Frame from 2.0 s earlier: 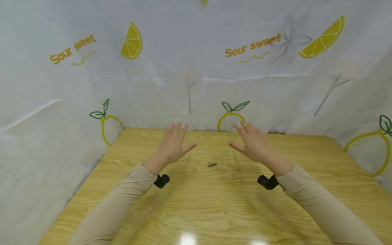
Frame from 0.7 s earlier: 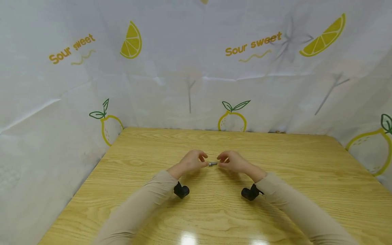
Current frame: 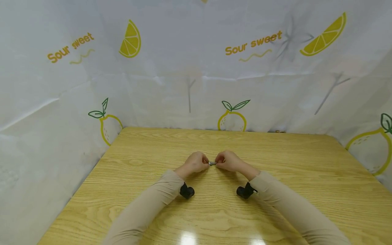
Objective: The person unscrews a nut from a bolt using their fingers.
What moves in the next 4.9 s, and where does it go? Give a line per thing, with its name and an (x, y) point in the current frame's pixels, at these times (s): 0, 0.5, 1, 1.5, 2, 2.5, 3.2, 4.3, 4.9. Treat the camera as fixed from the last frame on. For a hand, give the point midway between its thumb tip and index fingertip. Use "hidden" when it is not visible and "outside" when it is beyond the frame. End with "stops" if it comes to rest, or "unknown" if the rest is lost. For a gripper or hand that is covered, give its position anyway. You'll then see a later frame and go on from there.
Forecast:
silver metal bolt: (213, 163) (212, 165) (211, 158) (211, 153) stops
small silver nut: (211, 163) (211, 165) (210, 158) (210, 153) stops
left hand: (214, 165) (214, 166) (213, 160) (213, 155) stops
right hand: (220, 165) (220, 165) (220, 159) (220, 155) (220, 154) (218, 157) (216, 158) (215, 157) (214, 156)

